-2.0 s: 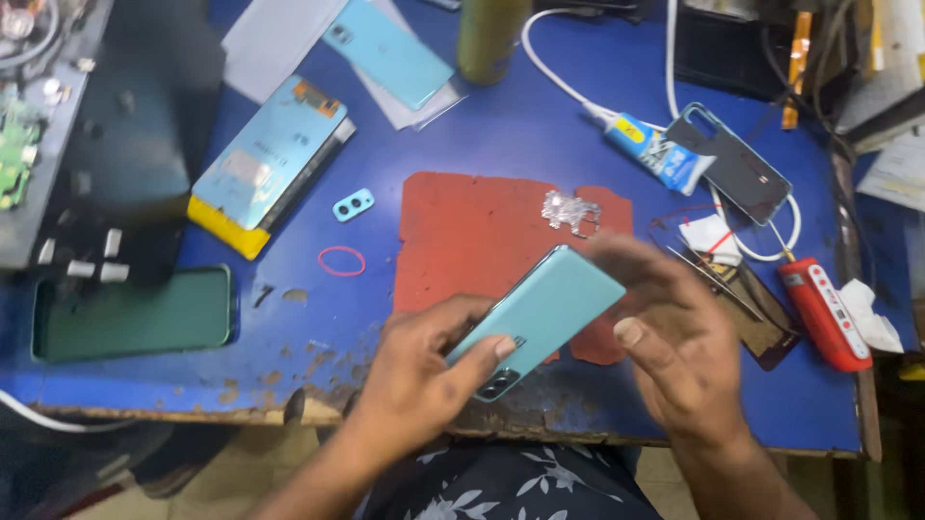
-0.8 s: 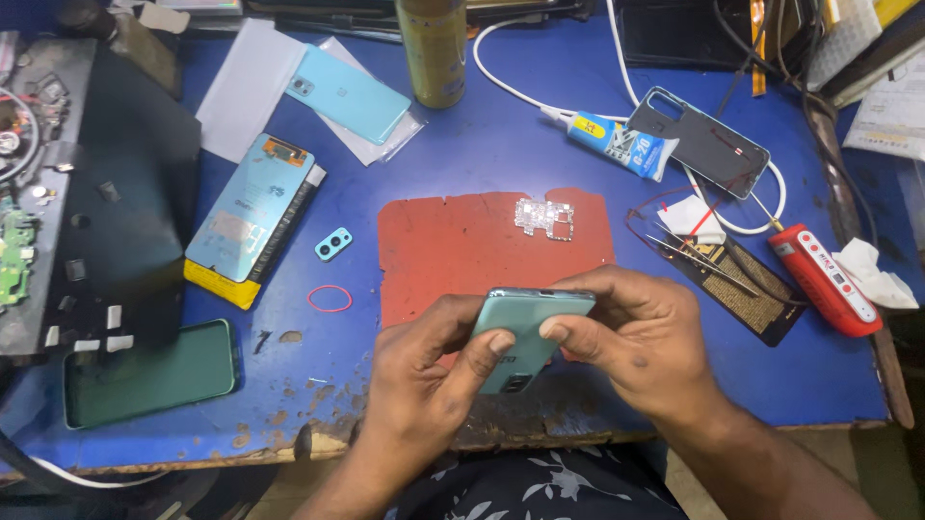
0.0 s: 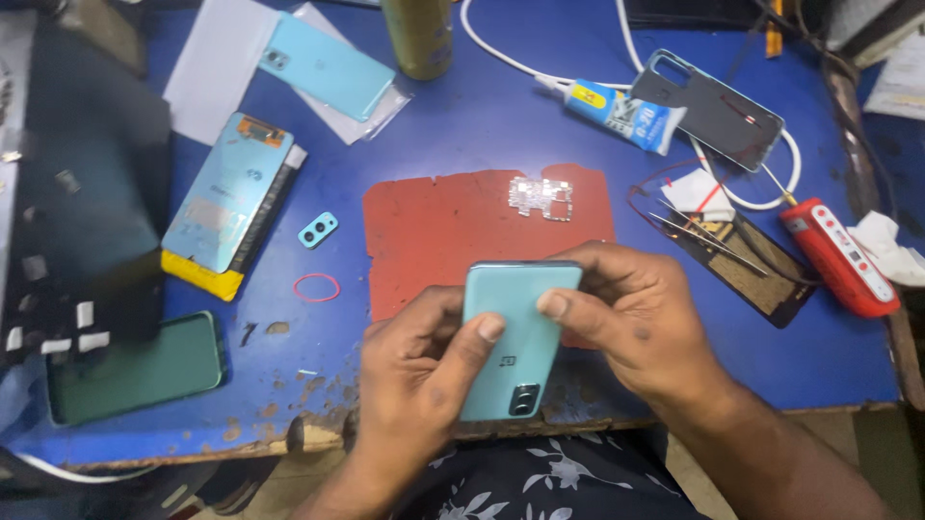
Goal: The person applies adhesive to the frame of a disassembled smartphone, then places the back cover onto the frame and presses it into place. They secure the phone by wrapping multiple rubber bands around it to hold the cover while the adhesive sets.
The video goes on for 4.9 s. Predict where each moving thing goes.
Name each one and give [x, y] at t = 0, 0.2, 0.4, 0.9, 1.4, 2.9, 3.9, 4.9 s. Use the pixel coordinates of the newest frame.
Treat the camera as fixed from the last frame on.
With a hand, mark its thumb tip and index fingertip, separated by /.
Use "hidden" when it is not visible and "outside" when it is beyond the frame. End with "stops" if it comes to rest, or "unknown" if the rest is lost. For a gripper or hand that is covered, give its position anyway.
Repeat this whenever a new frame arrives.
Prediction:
teal smartphone: [513, 339] [527, 339] [535, 342] [539, 319] [522, 325] [488, 349] [514, 307] [502, 237]
left hand: [491, 320]/[493, 308] [515, 320]/[508, 312] [520, 344]/[504, 329] [454, 353]/[454, 332] [439, 328]/[435, 284] [443, 317]/[455, 278] [509, 304]/[497, 242] [474, 232]/[480, 197]
right hand: [550, 302]/[537, 284] [556, 307]/[543, 281] [567, 312]/[556, 290] [610, 298]/[602, 274] [591, 306]/[584, 266] [518, 322]/[509, 296] [520, 242]/[490, 235] [517, 174]/[512, 163]

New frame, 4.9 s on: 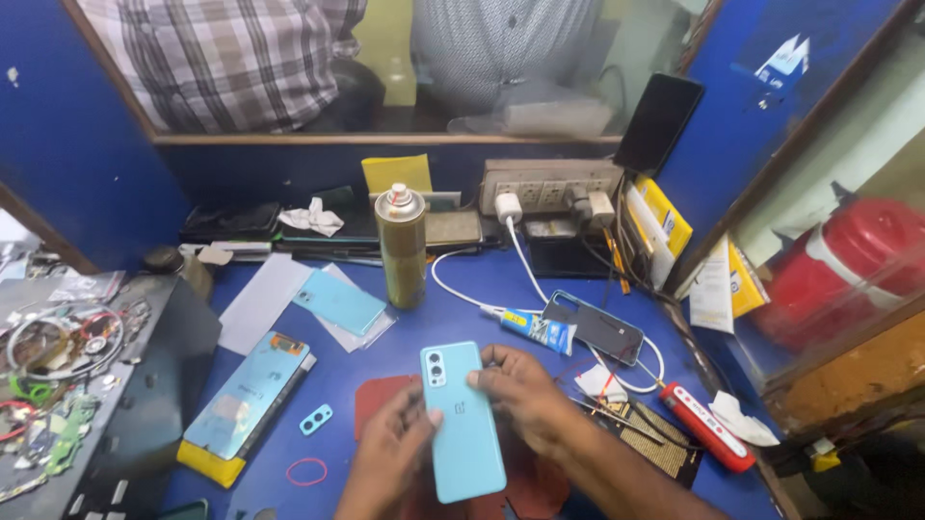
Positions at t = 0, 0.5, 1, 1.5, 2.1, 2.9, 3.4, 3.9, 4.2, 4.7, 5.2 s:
teal smartphone: [462, 420] [448, 436] [442, 476] [430, 495] outside outside outside outside outside outside [373, 433]
yellow rubber band: hidden outside outside outside outside outside outside [341, 509] [436, 489] [449, 513] [485, 465]
left hand: [441, 416]/[445, 390] [448, 470]/[446, 447] [432, 486]/[384, 408] [404, 503]/[377, 430] outside/[292, 500] outside outside outside outside/[403, 519] [416, 480]/[404, 481] [304, 384]/[325, 370]
right hand: [470, 372]/[467, 365] [482, 468]/[472, 465] [484, 506]/[482, 503] [481, 510]/[479, 497] outside outside outside [335, 512]/[341, 507] [460, 467]/[455, 475] outside/[441, 487] outside

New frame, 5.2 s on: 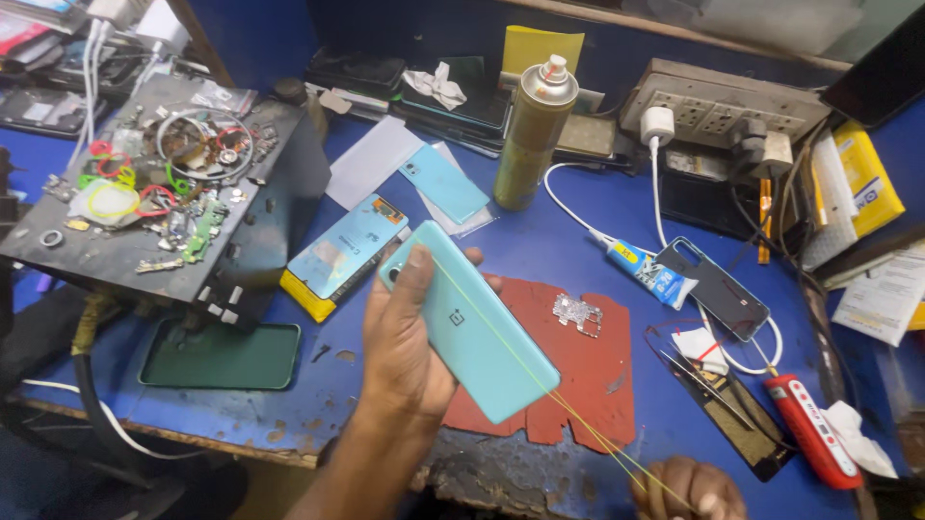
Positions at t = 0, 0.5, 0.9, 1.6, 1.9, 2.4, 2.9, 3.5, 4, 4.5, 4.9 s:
teal smartphone: [470, 321] [517, 366] [525, 408] [537, 413] [534, 388] [495, 352] [486, 357] [488, 355] stops
yellow rubber band: [546, 387] [544, 380] [569, 412] [544, 378] [533, 364] [515, 340] [507, 350] [510, 350] [501, 335] [492, 334] [486, 326]
left hand: [416, 250]/[435, 243] [510, 316]/[503, 284] [549, 380]/[548, 345] [562, 406]/[573, 369] [552, 387]/[561, 356] [481, 296]/[471, 269] [464, 295]/[452, 276] [456, 306]/[440, 280] [471, 332]/[431, 270] [468, 329]/[436, 276] [468, 335]/[435, 279]
right hand: [712, 500]/[701, 516] [590, 434]/[564, 377] [568, 411]/[556, 368] [572, 392]/[564, 372] [572, 387]/[575, 366] [559, 434]/[573, 398] [568, 426]/[579, 410] [519, 453]/[552, 361] [524, 451]/[550, 353] [515, 425]/[517, 393] [515, 424]/[515, 394]

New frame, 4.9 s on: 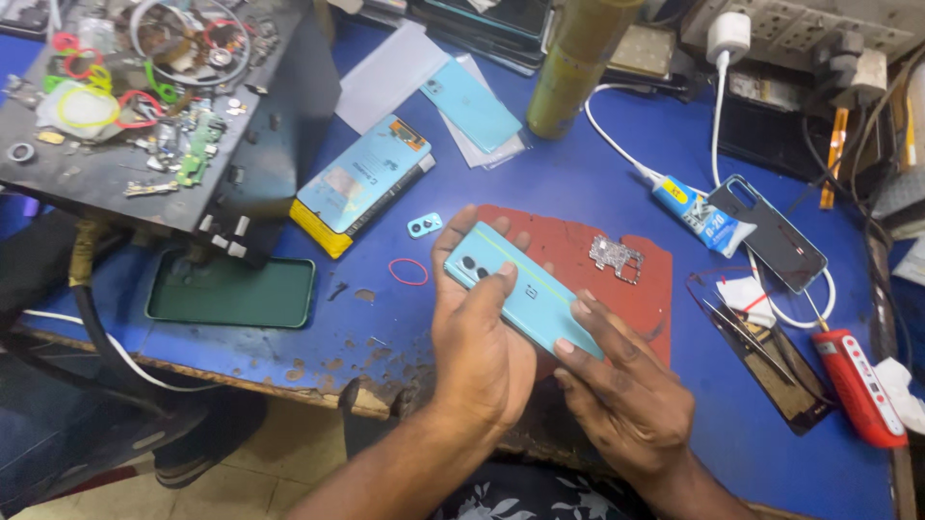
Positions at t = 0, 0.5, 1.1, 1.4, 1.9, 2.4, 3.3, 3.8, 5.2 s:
teal smartphone: [526, 293] [521, 289] [488, 325] [371, 335] [261, 359] [244, 357] [549, 357] [500, 236] [603, 351]
yellow rubber band: [523, 267] [515, 262] [447, 332] [346, 350] [230, 369] [216, 363] [526, 351] [478, 262] [588, 350]
yellow rubber band: [87, 110] [87, 110] [87, 110] [87, 110] [58, 98] [95, 20] [568, 338] [557, 296] [631, 361]
left hand: [510, 277]/[472, 213] [519, 282]/[482, 219] [503, 316]/[502, 283] [391, 315]/[388, 287] [277, 339]/[277, 310] [260, 335]/[267, 312] [581, 365]/[565, 350] [489, 166]/[495, 140] [622, 371]/[648, 327]
right hand: [556, 373]/[560, 343] [548, 358]/[547, 330] [570, 328]/[533, 296] [473, 310]/[443, 285] [21, 118]/[28, 104] [63, 42]/[84, 31] [584, 408]/[563, 286] [661, 413]/[655, 438] [641, 354]/[629, 322]

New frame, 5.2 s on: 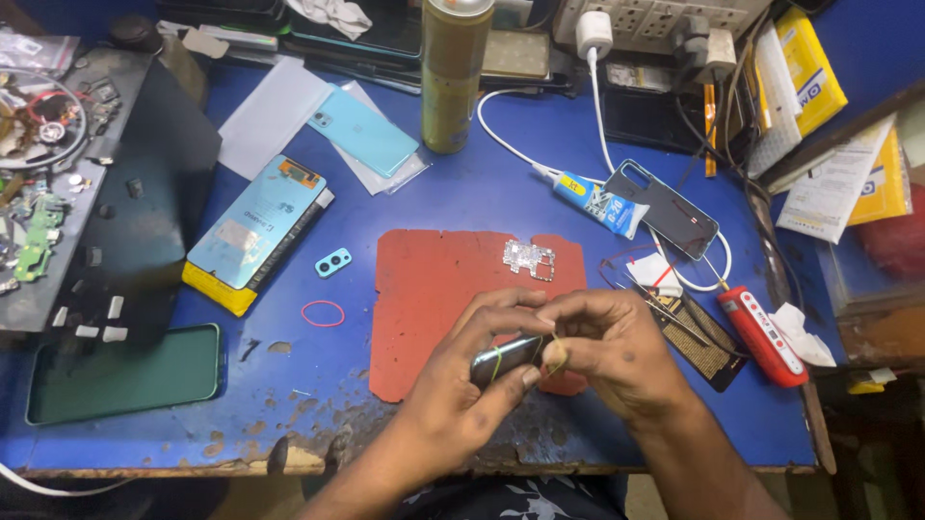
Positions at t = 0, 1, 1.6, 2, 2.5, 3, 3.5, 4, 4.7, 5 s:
teal smartphone: [509, 361] [474, 316] [481, 336] [488, 341] [494, 343] [489, 347] [480, 381] [491, 376] [498, 382] [477, 378]
yellow rubber band: [494, 363] [471, 297] [467, 317] [471, 323] [473, 324] [472, 326] [481, 354] hidden hidden hidden
yellow rubber band: [554, 357] [475, 325] [477, 336] [481, 342] [489, 342] [490, 349] [485, 402] [484, 366] [497, 368] [448, 375]
left hand: [530, 376]/[544, 329] [462, 346]/[419, 256] [459, 371]/[438, 339] [462, 370]/[444, 361] [453, 370]/[434, 361] [443, 379]/[424, 368] [409, 350]/[413, 296] [450, 393]/[449, 356] [459, 401]/[451, 376] [441, 427]/[428, 346]
right hand: [554, 351]/[541, 321] [541, 344]/[541, 323] [535, 376]/[540, 350] [543, 376]/[544, 350] [543, 380]/[557, 356] [546, 384]/[554, 358] [525, 430]/[526, 415] [557, 377]/[545, 350] [556, 386]/[553, 363] [521, 381]/[512, 349]

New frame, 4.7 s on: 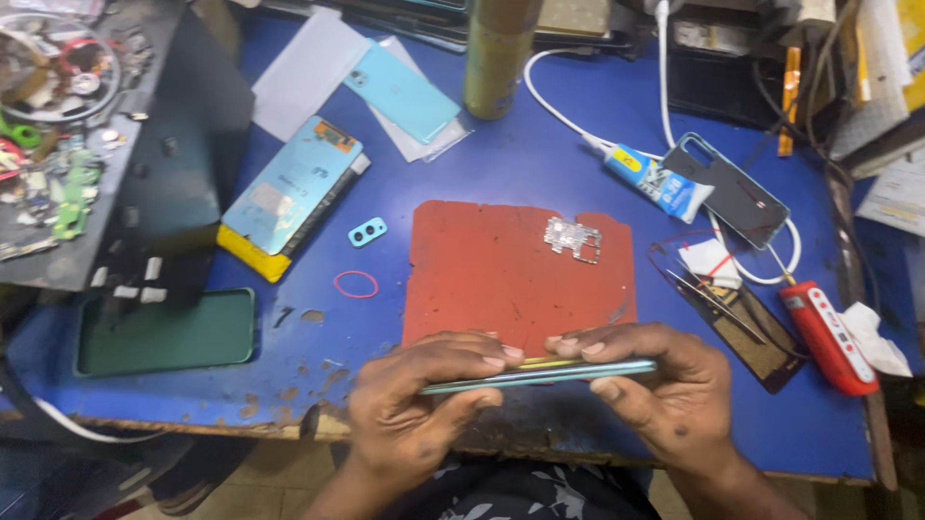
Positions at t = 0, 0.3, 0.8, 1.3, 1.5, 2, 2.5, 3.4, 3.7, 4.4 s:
teal smartphone: [538, 376] [516, 371] [262, 416] [157, 441] [148, 442] [355, 394] [446, 358] [458, 369] [484, 385] [476, 392]
yellow rubber band: hidden hidden [234, 394] [132, 443] [120, 439] [330, 378] [439, 353] [442, 356] [459, 390] [459, 387]
yellow rubber band: [538, 361] [486, 364] [271, 381] [176, 424] [166, 422] [374, 375] [477, 348] [488, 355] [517, 379] [497, 390]
red rubber band: outside outside outside outside [18, 111] [466, 319] [543, 333] [542, 359] [565, 348] [494, 335]
left hand: [497, 394]/[490, 368] [478, 423]/[468, 337] [273, 386]/[296, 360] [162, 411]/[193, 373] [148, 409]/[186, 359] [377, 372]/[407, 338] [469, 385]/[476, 362] [479, 390]/[493, 376] [509, 415]/[530, 378] [481, 350]/[512, 282]
right hand: [599, 383]/[598, 358] [561, 375]/[554, 341] outside/[5, 200] outside outside [460, 320]/[453, 338] [577, 335]/[617, 324] [603, 342]/[622, 366] [641, 314]/[610, 308] [573, 331]/[574, 316]

